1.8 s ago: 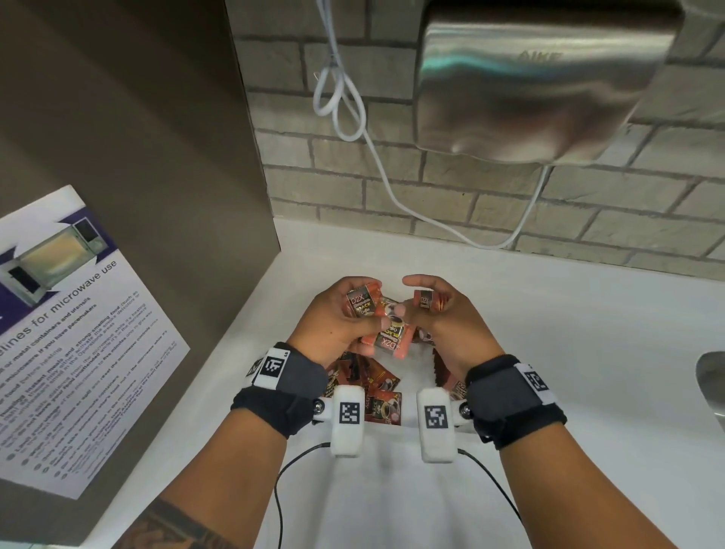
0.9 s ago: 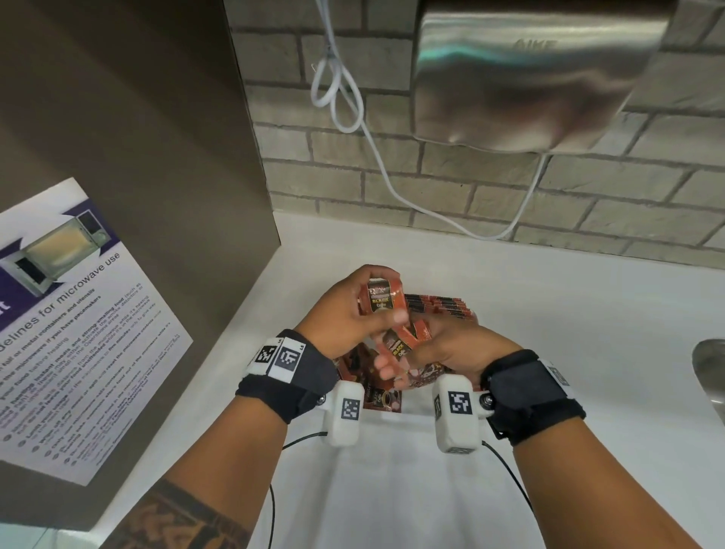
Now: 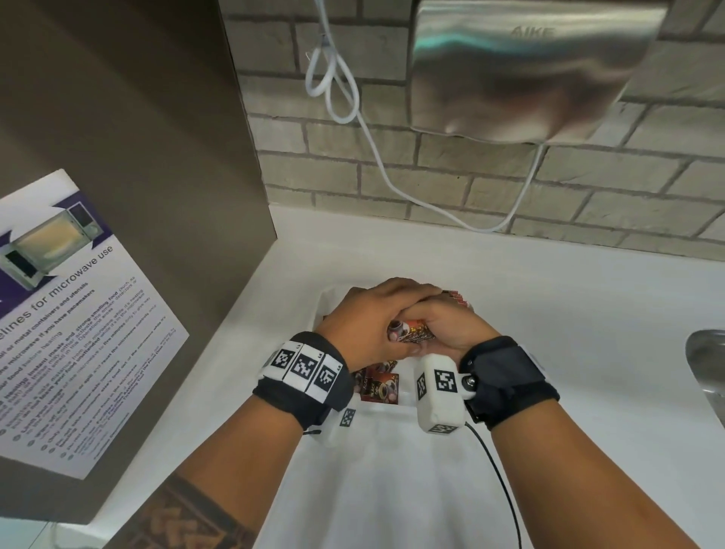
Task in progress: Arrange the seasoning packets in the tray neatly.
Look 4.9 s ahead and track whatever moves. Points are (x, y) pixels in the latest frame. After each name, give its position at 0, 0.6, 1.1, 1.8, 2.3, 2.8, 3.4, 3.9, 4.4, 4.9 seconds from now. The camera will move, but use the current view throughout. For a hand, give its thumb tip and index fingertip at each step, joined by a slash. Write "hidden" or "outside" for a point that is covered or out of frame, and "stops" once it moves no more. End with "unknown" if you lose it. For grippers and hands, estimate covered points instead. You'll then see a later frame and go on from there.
bunch of orange and black seasoning packets: (409, 329) (408, 321) (411, 296) (408, 302) (399, 292) (416, 306) (412, 313) stops
left hand: (417, 349)/(437, 287) (404, 330)/(432, 279) (437, 285)/(424, 270) (435, 308)/(434, 290) (415, 319)/(415, 280) (383, 319)/(380, 316) (421, 348)/(402, 355) (425, 348)/(407, 354) (428, 342)/(409, 351) (430, 339)/(413, 351)
right hand: (390, 322)/(383, 311) (395, 310)/(389, 311) (415, 299)/(402, 290) (420, 287)/(419, 278) (418, 278)/(417, 274) (438, 287)/(428, 293) (427, 302)/(418, 311) (427, 304)/(418, 303) (435, 301)/(424, 303) (433, 300)/(424, 303)

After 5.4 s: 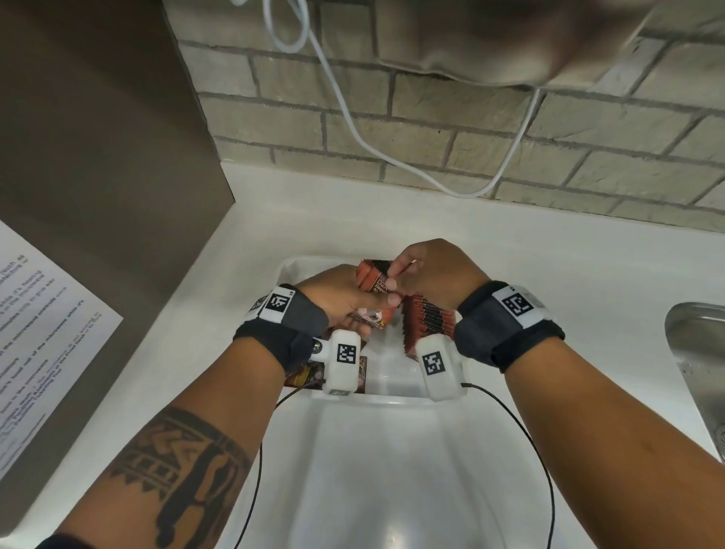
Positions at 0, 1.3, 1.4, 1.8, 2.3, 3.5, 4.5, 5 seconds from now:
bunch of orange and black seasoning packets: (374, 290) (382, 301) (382, 301) (383, 300) (387, 299) (381, 295) (384, 301) (386, 301)
left hand: (397, 301)/(394, 298) (398, 328)/(369, 329) (400, 327)/(373, 330) (401, 326)/(377, 328) (391, 324)/(375, 326) (387, 333)/(357, 341) (400, 330)/(375, 341) (398, 330)/(382, 338)
right hand: (391, 281)/(390, 277) (397, 277)/(387, 285) (400, 277)/(388, 285) (404, 277)/(388, 286) (403, 270)/(392, 277) (402, 283)/(388, 294) (403, 281)/(389, 290) (404, 280)/(399, 285)

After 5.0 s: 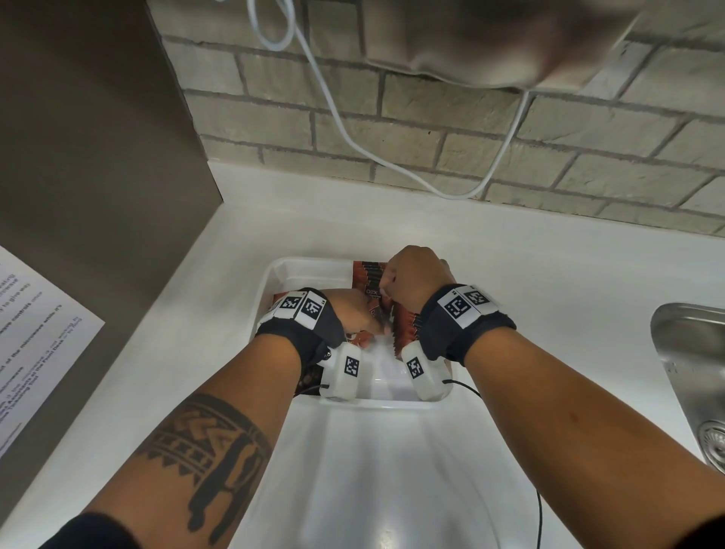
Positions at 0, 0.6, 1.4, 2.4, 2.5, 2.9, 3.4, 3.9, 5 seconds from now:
bunch of orange and black seasoning packets: (376, 303) (378, 307) (365, 283) (372, 312) (373, 312) (376, 309) (377, 308) (366, 296) (374, 312)
left hand: (388, 332)/(372, 340) (388, 333)/(375, 336) (381, 309)/(381, 304) (385, 333)/(358, 346) (387, 332)/(358, 344) (388, 329)/(368, 339) (385, 329)/(367, 336) (379, 323)/(386, 301) (387, 337)/(368, 346)
right hand: (394, 282)/(389, 287) (399, 285)/(394, 288) (385, 266)/(388, 267) (392, 288)/(382, 302) (390, 289)/(381, 301) (391, 292)/(381, 302) (397, 287)/(389, 291) (377, 285)/(378, 282) (392, 281)/(384, 287)

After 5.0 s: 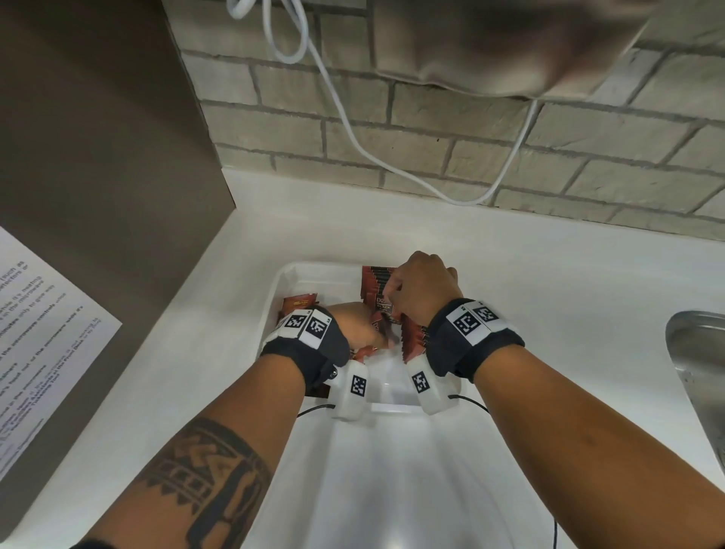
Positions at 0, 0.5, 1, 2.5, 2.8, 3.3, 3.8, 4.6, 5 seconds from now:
left hand: (395, 341)/(376, 350) (397, 339)/(379, 347) (400, 336)/(378, 346) (377, 339)/(383, 342) (378, 341)/(383, 346) (385, 340)/(381, 344) (368, 331)/(368, 336) (298, 344)/(292, 307) (294, 346)/(287, 308)
right hand: (400, 286)/(393, 292) (401, 294)/(387, 298) (404, 292)/(391, 295) (404, 297)/(390, 309) (397, 299)/(388, 307) (399, 299)/(386, 309) (410, 283)/(398, 291) (311, 315)/(326, 325) (296, 309)/(307, 320)

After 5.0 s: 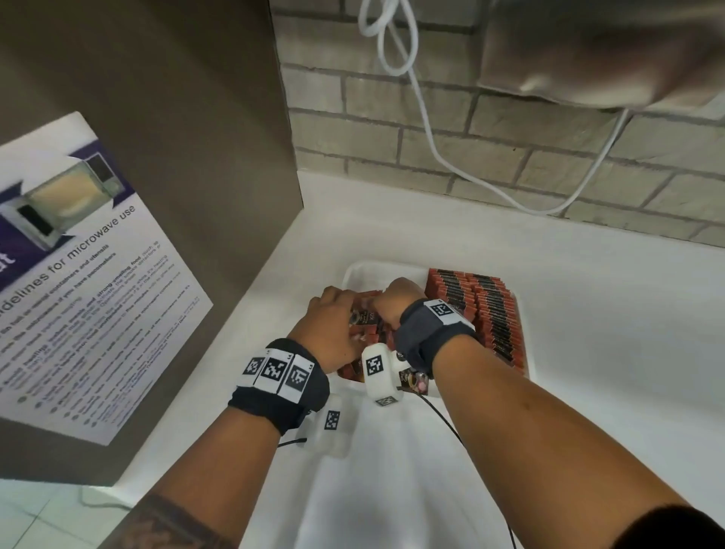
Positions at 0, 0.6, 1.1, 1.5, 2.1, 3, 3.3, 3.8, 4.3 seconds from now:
bunch of orange seasoning packets with yellow labels: (365, 314) (376, 292) (393, 277) (405, 263) (453, 302) (446, 286) (430, 287) (427, 293) (439, 292)
left hand: (368, 339)/(360, 303) (372, 334)/(353, 292) (383, 328)/(353, 281) (349, 230)/(364, 265) (450, 281)/(456, 259) (429, 267)/(423, 252) (440, 269)/(424, 250) (424, 263)/(421, 259) (443, 272)/(431, 257)
right hand: (367, 305)/(378, 315) (386, 282)/(389, 292) (407, 266)/(406, 267) (421, 253)/(429, 256) (463, 290)/(461, 288) (487, 278)/(493, 263) (496, 267)/(485, 252) (470, 271)/(471, 259) (473, 265)/(470, 260)

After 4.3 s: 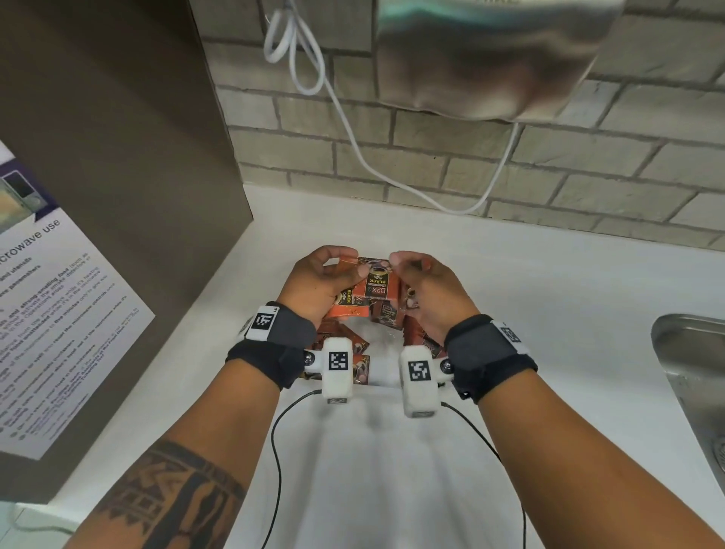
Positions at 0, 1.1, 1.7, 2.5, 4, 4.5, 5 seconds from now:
bunch of orange seasoning packets with yellow labels: (365, 286) (342, 272) (370, 267) (364, 259) (370, 268) (354, 267) (366, 261)
left hand: (366, 268)/(357, 255) (361, 257)/(339, 243) (370, 261)/(352, 243) (329, 234)/(355, 259) (342, 248)/(351, 222) (347, 246)/(356, 253) (359, 255)/(358, 241)
right hand: (392, 260)/(393, 257) (356, 283)/(358, 278) (368, 264)/(374, 257) (384, 255)/(382, 238) (385, 285)/(367, 266) (380, 258)/(380, 250) (382, 269)/(376, 241)

